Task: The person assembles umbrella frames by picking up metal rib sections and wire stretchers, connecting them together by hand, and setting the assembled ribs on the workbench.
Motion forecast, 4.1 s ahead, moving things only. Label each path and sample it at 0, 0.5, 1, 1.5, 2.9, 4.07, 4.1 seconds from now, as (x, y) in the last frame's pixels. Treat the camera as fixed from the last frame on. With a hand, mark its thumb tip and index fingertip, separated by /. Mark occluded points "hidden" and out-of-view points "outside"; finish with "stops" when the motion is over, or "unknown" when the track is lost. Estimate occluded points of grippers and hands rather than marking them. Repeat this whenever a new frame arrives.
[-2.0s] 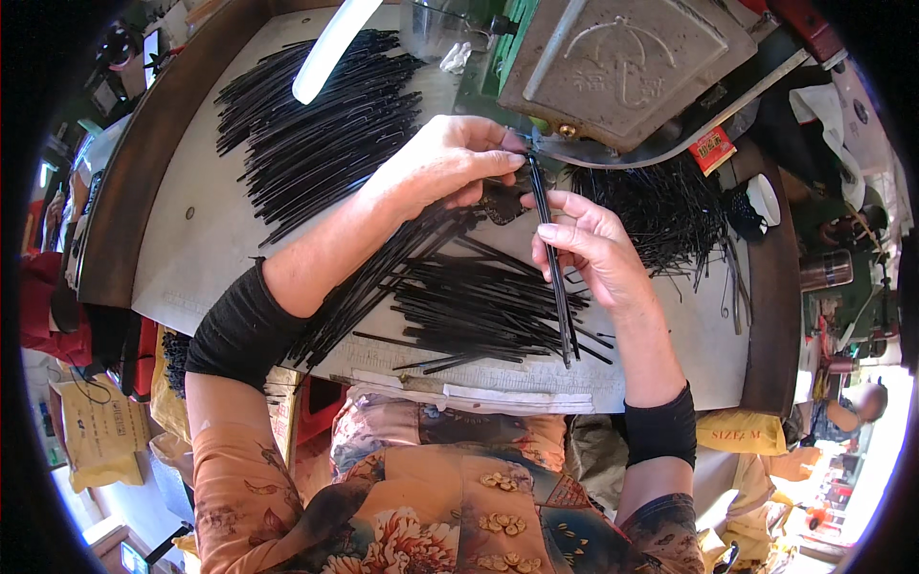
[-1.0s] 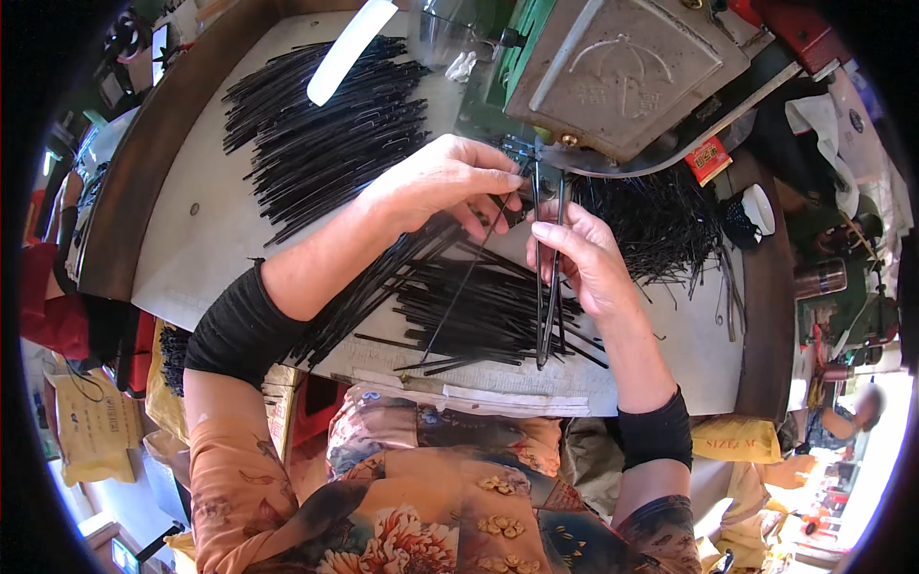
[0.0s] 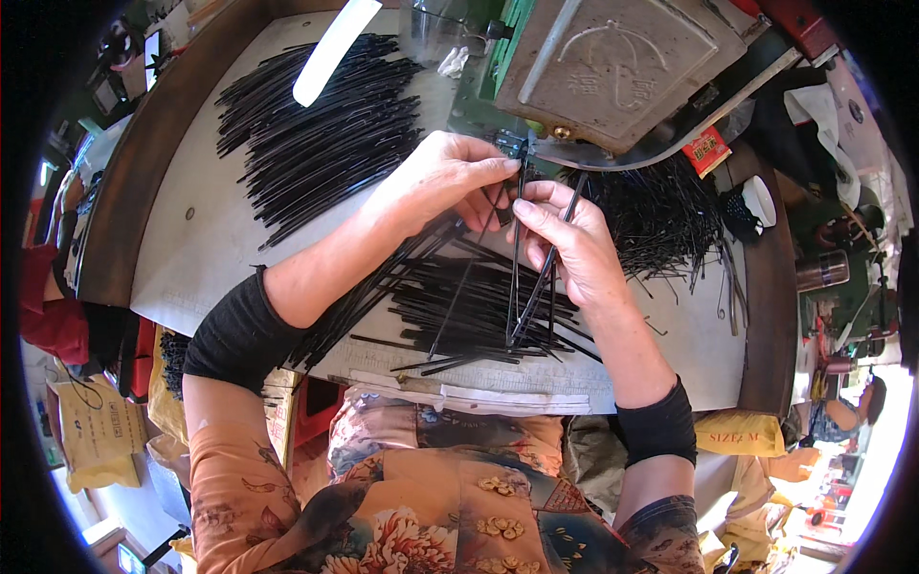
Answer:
black folding umbrella rib assembly: (531, 264) (523, 265) (525, 267) (553, 267) (710, 322) (715, 327) (716, 329)
left hand: (521, 163)/(512, 186) (522, 162)/(511, 189) (521, 163)/(506, 191) (525, 164)/(511, 189) (491, 194)/(478, 213) (476, 210)/(466, 228) (481, 211)/(469, 228)
right hand: (523, 203)/(516, 200) (523, 198)/(515, 201) (525, 200)/(516, 203) (542, 194)/(525, 200) (732, 289)/(744, 282) (715, 290)/(722, 276) (715, 298)/(721, 285)

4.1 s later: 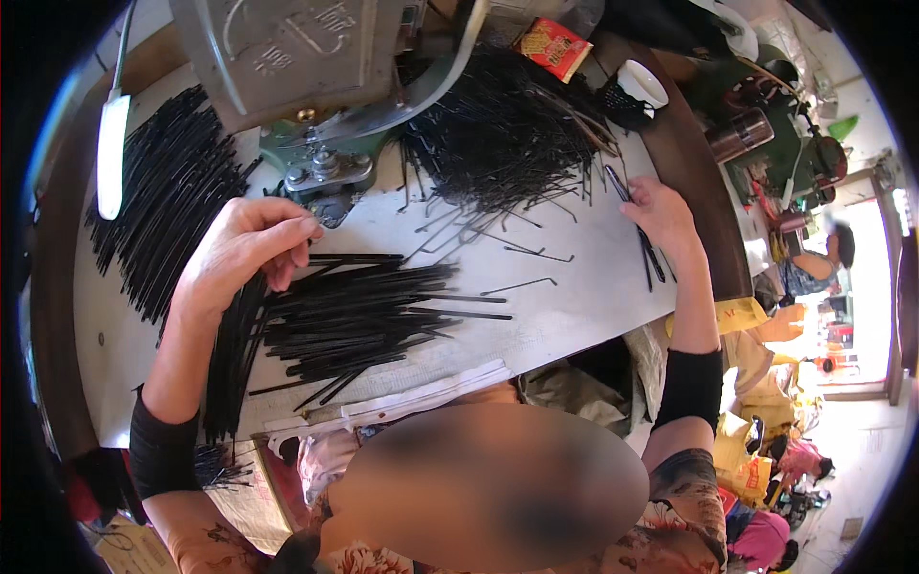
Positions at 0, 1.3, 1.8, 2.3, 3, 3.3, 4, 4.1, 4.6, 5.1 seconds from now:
black folding umbrella rib assembly: (640, 232) (596, 199) (655, 226) stops
short black rib section: hidden hidden hidden (384, 211) (337, 192) (326, 183) (325, 177) (321, 171) (318, 166) (377, 172)
thin hooked wire stretcher: hidden hidden (550, 202) (473, 207) (400, 180) (376, 172) (361, 179) (357, 171) (357, 162) (406, 143)
left hand: (311, 221)/(313, 240) (346, 241)/(346, 232) (365, 262)/(360, 249) (366, 219)/(362, 208) (328, 222)/(335, 226) (320, 205)/(338, 202) (312, 195)/(330, 185) (308, 189)/(329, 179) (303, 179)/(323, 179) (351, 204)/(373, 207)
right hand: (628, 200)/(632, 184) (595, 174)/(594, 157) (556, 197)/(545, 186) (482, 202)/(469, 185) (401, 184)/(396, 178) (374, 186)/(370, 183) (360, 186)/(356, 190) (359, 179)/(354, 183) (362, 170)/(357, 175) (425, 127)/(411, 127)

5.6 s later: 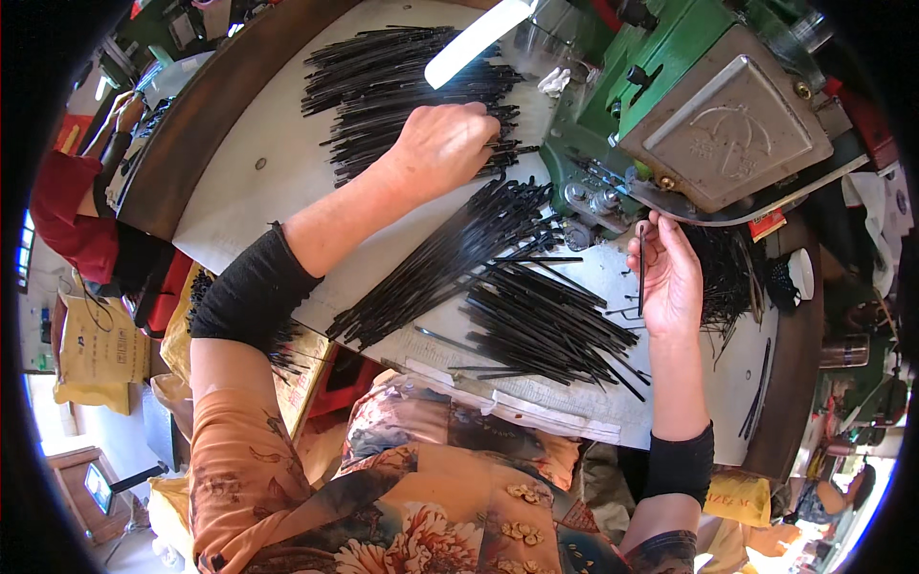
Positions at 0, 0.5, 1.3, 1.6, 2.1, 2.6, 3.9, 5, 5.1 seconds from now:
short black rib section: (640, 273) (617, 310) (625, 313) (628, 312) (628, 312) (627, 312) (590, 243) (623, 232) (620, 223)
thin hooked wire stretcher: (646, 224) (612, 225) (617, 221) (622, 221) (622, 221) (617, 220) hidden hidden hidden
black hinged rib section: (505, 143) (524, 157) (590, 194) (593, 195) (595, 195) (591, 195) (603, 212) (622, 221) (619, 212)
left hand: (484, 150)/(484, 137) (508, 169)/(511, 152) (579, 210)/(580, 182) (583, 211)/(583, 185) (584, 210)/(583, 184) (584, 210)/(585, 185) (596, 231)/(584, 221) (599, 235)/(570, 246) (595, 210)/(572, 225)
right hand: (672, 222)/(655, 218) (611, 239)/(594, 239) (614, 240)/(599, 228) (617, 240)/(603, 227) (619, 241)/(604, 228) (615, 238)/(599, 227) (581, 280)/(559, 277) (646, 229)/(630, 231) (659, 225)/(642, 223)

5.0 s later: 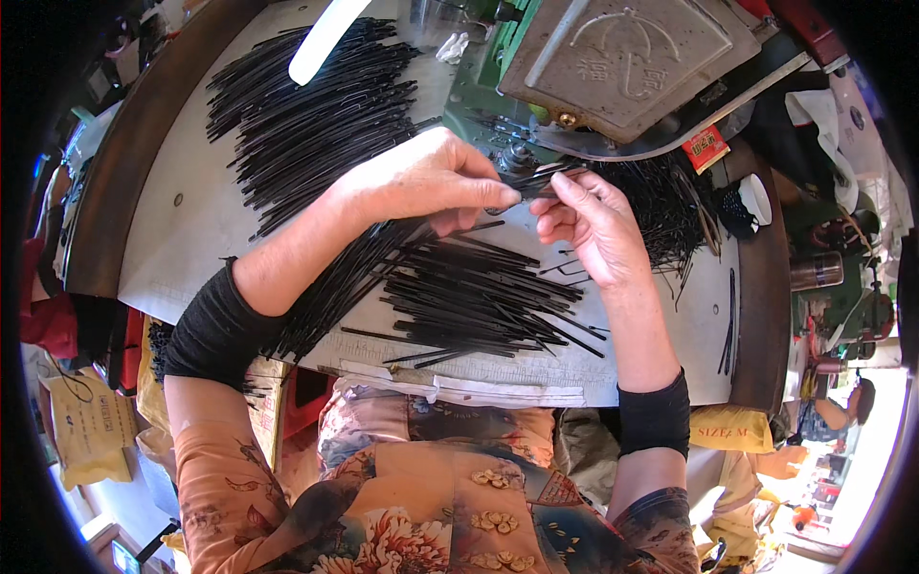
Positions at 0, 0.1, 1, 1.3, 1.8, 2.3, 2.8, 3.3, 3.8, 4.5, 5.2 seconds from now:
short black rib section: (540, 187) (535, 177) (533, 151) (528, 154) (535, 177) (499, 192) (528, 259) (518, 266) (519, 254) (528, 259) (526, 262)
black hinged rib section: (537, 175) (532, 166) (527, 146) (520, 148) (529, 168) (494, 184) (526, 253) (518, 260) (519, 249) (528, 255) (532, 262)
long thin black rib: hidden hidden hidden hidden hidden hidden hidden (397, 270) (428, 261) (431, 268) (457, 267)
left hand: (512, 194)/(485, 213) (503, 169)/(484, 190) (504, 135)/(493, 151) (504, 135)/(492, 151) (489, 145)/(478, 160) (467, 138)/(457, 157) (454, 151)/(447, 144) (502, 163)/(505, 158) (523, 150)/(523, 144) (523, 153)/(508, 172) (524, 153)/(514, 178)
right hand: (566, 178)/(550, 184) (581, 171)/(562, 173) (604, 160)/(582, 153) (602, 159)/(579, 153) (604, 161)/(589, 154) (535, 217)/(534, 196) (520, 235)/(513, 225) (509, 237)/(500, 218) (515, 216)/(508, 199) (530, 199)/(517, 199) (524, 180)/(517, 181)

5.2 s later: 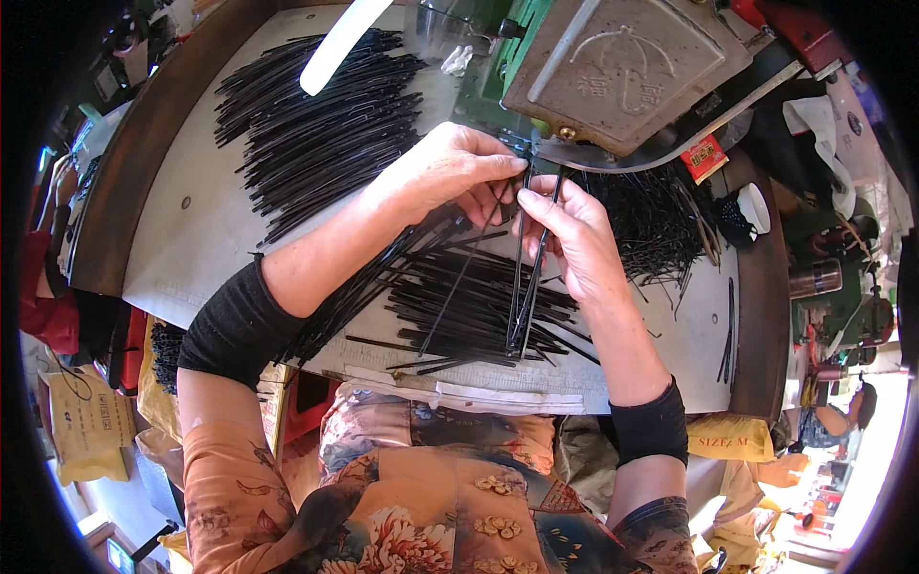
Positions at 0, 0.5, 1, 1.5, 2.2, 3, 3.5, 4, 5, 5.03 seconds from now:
short black rib section: (528, 268) (524, 269) (556, 266) (714, 302) (716, 327) stops
black hinged rib section: (534, 268) (530, 269) (556, 266) (714, 302) (716, 327) stops
long thin black rib: (462, 273) (455, 268) (553, 300) (708, 334) (715, 351) stops
short black rib section: hidden hidden hidden (496, 231) (513, 221) (514, 190) (508, 179) (510, 181) (515, 164) (515, 163)
thin hooked wire stretcher: hidden hidden hidden hidden hidden (614, 197) (589, 209) (541, 211) (535, 182) (535, 179)
left hand: (526, 164)/(517, 188) (524, 161)/(503, 189) (531, 182)/(511, 191) (476, 228)/(468, 227) (491, 228)/(491, 211) (507, 199)/(499, 194) (499, 184)/(500, 183) (498, 183)/(504, 187) (507, 173)/(509, 179) (508, 170)/(508, 178)
right hand: (527, 191)/(520, 192) (529, 187)/(518, 193) (554, 201)/(536, 217) (712, 292)/(711, 280) (615, 196)/(617, 180) (623, 196)/(618, 185) (584, 208)/(585, 185) (547, 221)/(548, 211) (537, 196)/(527, 194) (538, 193)/(527, 193)

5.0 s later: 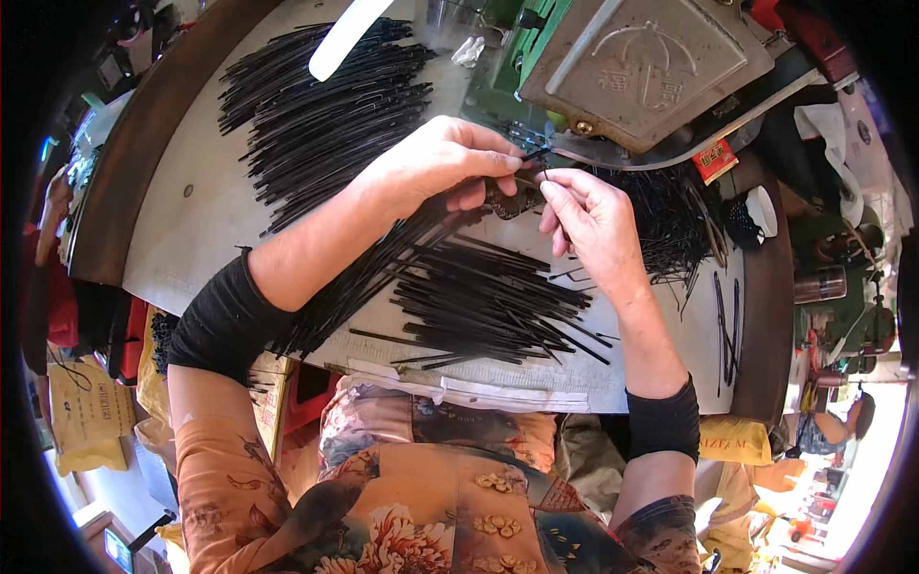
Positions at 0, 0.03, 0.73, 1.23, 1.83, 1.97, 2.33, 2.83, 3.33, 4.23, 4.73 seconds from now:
short black rib section: (526, 156) (526, 155) (529, 155) (556, 192) (582, 229) (579, 235) (558, 272) stops
thin hooked wire stretcher: (546, 175) (546, 173) (545, 174) (593, 185) (579, 179) (571, 184) (539, 181) stops
black hinged rib section: hidden hidden hidden hidden (415, 148) (423, 147) (474, 161) (503, 159) (513, 158) stops
left hand: (518, 165)/(519, 171) (519, 162)/(518, 170) (516, 156)/(517, 168) (545, 185)/(546, 199) (399, 156)/(395, 144) (400, 154)/(397, 141) (447, 170)/(446, 151) (482, 175)/(478, 159) (491, 171)/(490, 154) stops
right hand: (548, 190)/(536, 188) (549, 186)/(537, 186) (551, 180)/(535, 183) (620, 177)/(605, 166) (600, 175)/(579, 171) (591, 179)/(569, 176) (533, 213)/(514, 198) (532, 213)/(515, 195) (539, 208)/(520, 191) stops

